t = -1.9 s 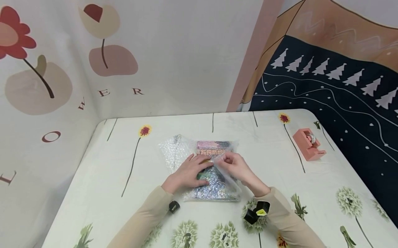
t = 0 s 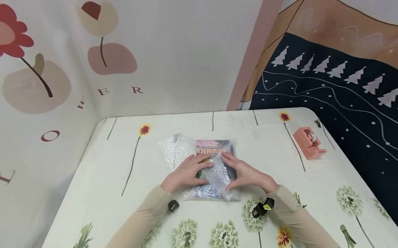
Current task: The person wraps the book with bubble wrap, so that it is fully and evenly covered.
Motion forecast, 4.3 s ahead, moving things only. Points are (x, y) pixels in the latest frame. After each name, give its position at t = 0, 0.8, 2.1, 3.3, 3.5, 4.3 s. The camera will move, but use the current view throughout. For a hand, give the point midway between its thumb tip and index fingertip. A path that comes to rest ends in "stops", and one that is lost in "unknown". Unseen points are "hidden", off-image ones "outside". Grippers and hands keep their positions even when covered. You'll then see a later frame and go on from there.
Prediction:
clear bubble wrap sheet: (203, 169) (200, 169) (212, 171) (215, 169) stops
left hand: (205, 174) (167, 160) (196, 156) (209, 160) stops

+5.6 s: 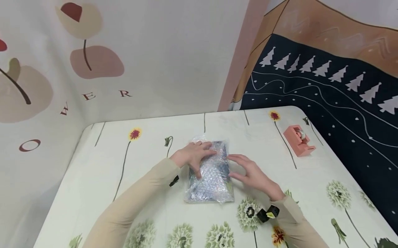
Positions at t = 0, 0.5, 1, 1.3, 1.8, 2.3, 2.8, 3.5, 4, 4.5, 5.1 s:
right hand: (224, 167) (274, 152) (309, 149) (307, 144) (303, 143) (302, 142) (307, 143) (310, 144) (310, 146) stops

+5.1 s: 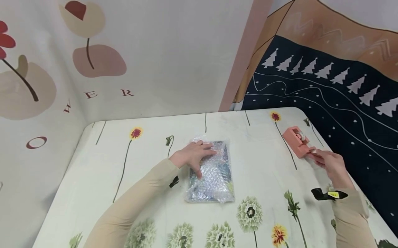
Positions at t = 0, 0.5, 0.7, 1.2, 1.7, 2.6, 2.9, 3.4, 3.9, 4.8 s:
right hand: (310, 150) (315, 153) (314, 154) (312, 156) (303, 157) stops

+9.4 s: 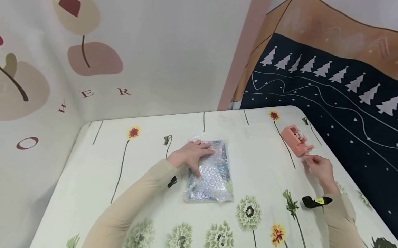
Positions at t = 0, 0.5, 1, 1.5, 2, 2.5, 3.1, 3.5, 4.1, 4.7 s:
piece of clear tape: (302, 158) (292, 150) (268, 146) (237, 148) (218, 154) (211, 155) (211, 160) (210, 160) hidden hidden
right hand: (301, 157) (288, 149) (265, 141) (233, 146) (214, 157) (207, 160) (206, 169) (203, 169) (207, 174) (208, 174)

